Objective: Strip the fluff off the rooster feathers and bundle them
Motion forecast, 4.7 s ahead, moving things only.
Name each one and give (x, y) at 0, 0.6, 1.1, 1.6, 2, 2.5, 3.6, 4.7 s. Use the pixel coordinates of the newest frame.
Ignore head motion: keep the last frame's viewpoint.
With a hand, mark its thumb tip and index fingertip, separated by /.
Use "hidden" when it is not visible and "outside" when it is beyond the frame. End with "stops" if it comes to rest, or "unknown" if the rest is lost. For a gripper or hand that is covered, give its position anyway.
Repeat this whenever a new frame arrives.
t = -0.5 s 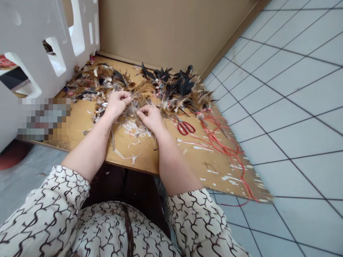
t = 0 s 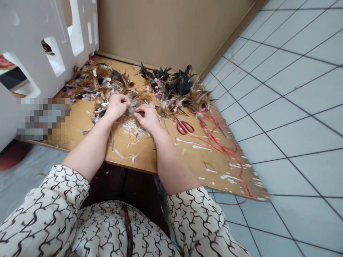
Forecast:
bunch of brown rooster feathers: (138, 99) (130, 89) (142, 97) (147, 99) (149, 99) (150, 99) (148, 99) (149, 102)
left hand: (129, 104)/(128, 105) (128, 95)/(125, 95) (137, 102)/(134, 102) (138, 104)/(135, 104) (141, 108)/(137, 106) (141, 109)/(136, 107) (139, 110)/(136, 108) (139, 110)/(138, 112)
right hand: (134, 113)/(132, 114) (138, 112)/(139, 110) (133, 104)/(136, 104) (141, 103)/(141, 105) (141, 104)/(142, 105) (141, 104)/(140, 105) (134, 107)/(140, 109) (140, 101)/(144, 107)

